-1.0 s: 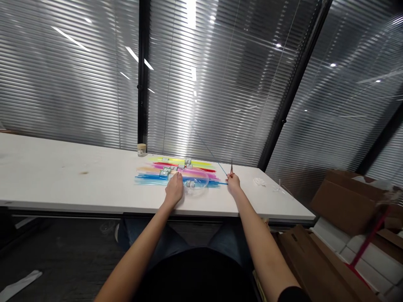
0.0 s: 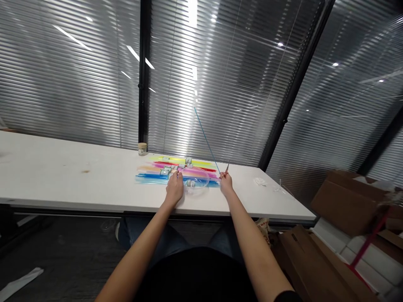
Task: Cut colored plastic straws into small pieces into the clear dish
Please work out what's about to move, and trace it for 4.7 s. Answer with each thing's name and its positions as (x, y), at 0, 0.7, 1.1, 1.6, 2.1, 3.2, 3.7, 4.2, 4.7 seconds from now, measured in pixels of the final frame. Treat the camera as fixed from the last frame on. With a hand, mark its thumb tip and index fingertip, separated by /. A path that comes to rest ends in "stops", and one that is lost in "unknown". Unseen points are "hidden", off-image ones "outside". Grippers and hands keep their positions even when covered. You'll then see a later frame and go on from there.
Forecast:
blue plastic straw: hidden hidden (140, 181) (133, 181) (146, 180) (145, 175) (144, 175) (143, 175) (141, 170)
small metal scissors: (223, 171) (218, 172) (198, 173) (217, 177) (202, 188) stops
left hand: (180, 172)/(182, 171) (185, 174)/(181, 169) (181, 173)/(184, 177) (176, 171)/(180, 178) (176, 169)/(180, 173) (178, 170)/(181, 175) (179, 170)/(181, 175) (180, 170)/(181, 177) (182, 173)/(182, 180)

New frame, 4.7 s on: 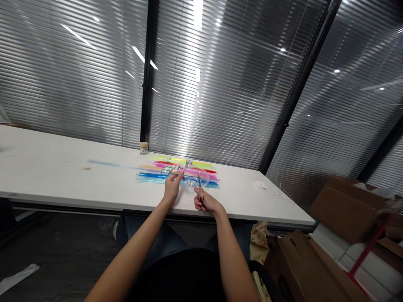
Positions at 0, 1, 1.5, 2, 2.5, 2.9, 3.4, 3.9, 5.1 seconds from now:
blue plastic straw: (144, 169) (138, 177) (137, 177) (136, 182) (136, 182) (137, 179) (138, 181) (140, 180) (145, 179)

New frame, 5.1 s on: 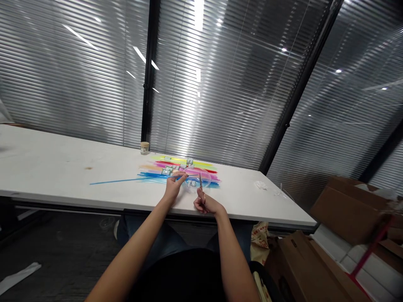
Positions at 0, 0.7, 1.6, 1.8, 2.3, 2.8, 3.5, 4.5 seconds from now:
blue plastic straw: (145, 179) (147, 176) (149, 175) (150, 176) stops

